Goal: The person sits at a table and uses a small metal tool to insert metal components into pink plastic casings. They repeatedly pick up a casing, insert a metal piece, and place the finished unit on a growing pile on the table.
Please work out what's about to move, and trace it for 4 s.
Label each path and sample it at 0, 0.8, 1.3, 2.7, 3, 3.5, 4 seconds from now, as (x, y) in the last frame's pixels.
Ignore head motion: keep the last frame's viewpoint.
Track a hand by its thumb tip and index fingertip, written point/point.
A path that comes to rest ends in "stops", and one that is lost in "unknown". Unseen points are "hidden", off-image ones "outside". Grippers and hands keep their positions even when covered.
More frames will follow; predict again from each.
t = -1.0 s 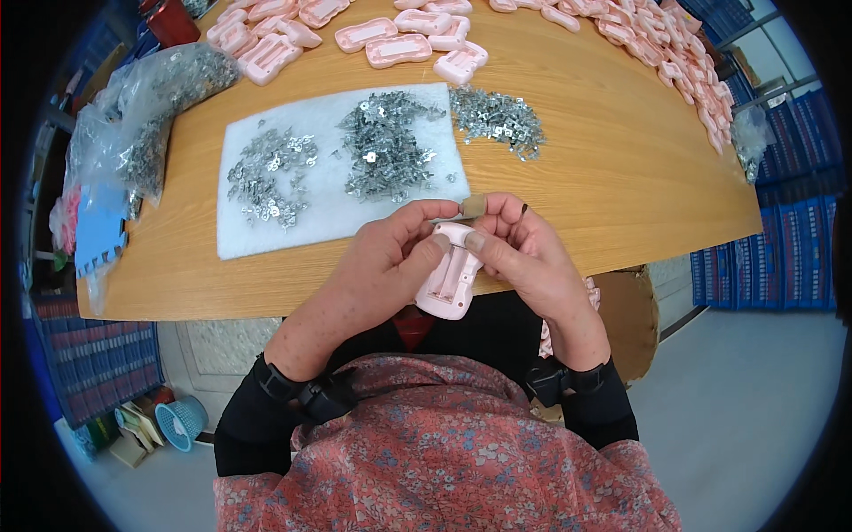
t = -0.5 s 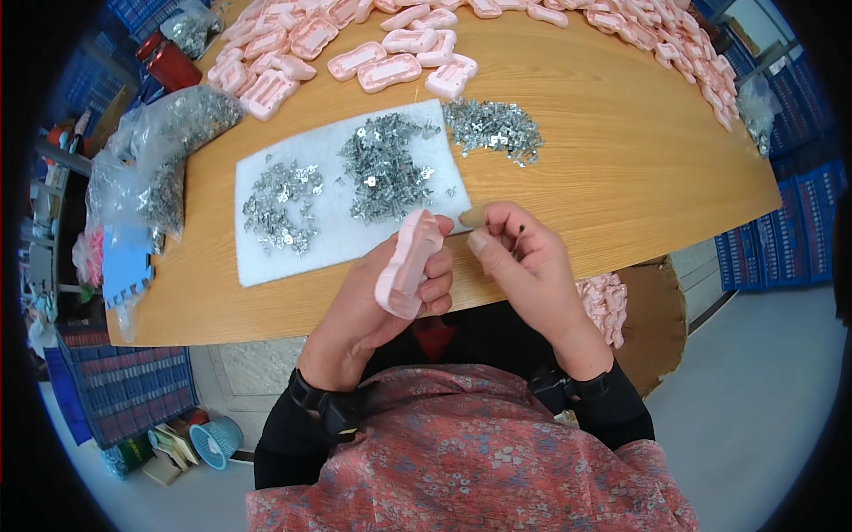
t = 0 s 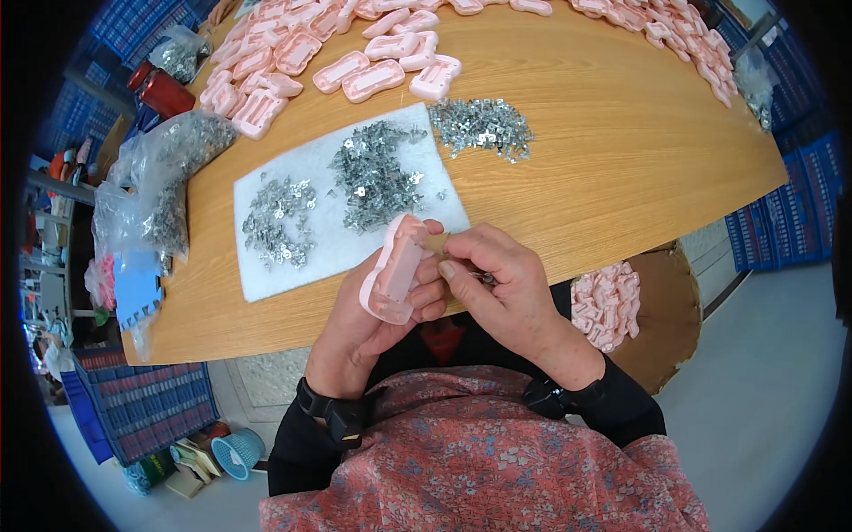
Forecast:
pink plastic casing: (395, 269) (474, 270) (402, 287) (405, 271) (410, 277) (425, 287) (435, 291)
small thin metal tool: (477, 274) hidden hidden (462, 239) (443, 252) (478, 240) hidden
small metal contact piece: (441, 194) (441, 194) (441, 194) (422, 247) (412, 254) (426, 262) hidden
left hand: (396, 237)/(436, 227) (446, 287)/(455, 249) (387, 253)/(431, 243) (364, 222)/(426, 219) (376, 226)/(434, 228) (394, 229)/(449, 241) (429, 273)/(437, 245)
right hand: (450, 274)/(445, 251) (503, 294)/(486, 265) (456, 211)/(467, 197) (438, 252)/(441, 241) (432, 262)/(432, 243) (446, 240)/(448, 225) (438, 257)/(449, 257)

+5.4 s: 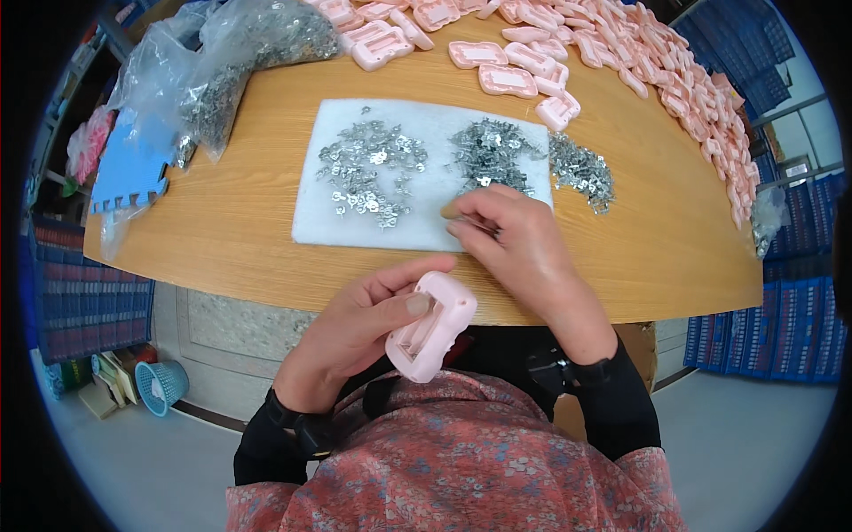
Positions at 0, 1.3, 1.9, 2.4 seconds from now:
pink plastic casing: (430, 327) (375, 272) (381, 269) (402, 274)
small thin metal tool: (477, 223) (429, 200) (439, 225) (422, 254)
small metal contact piece: hidden (407, 204) (413, 241) (402, 255)
left hand: (426, 296)/(449, 261) (348, 231)/(406, 221) (351, 228)/(405, 216) (382, 229)/(422, 219)
right hand: (459, 230)/(459, 215) (433, 207)/(430, 197) (429, 241)/(439, 227) (429, 251)/(433, 237)

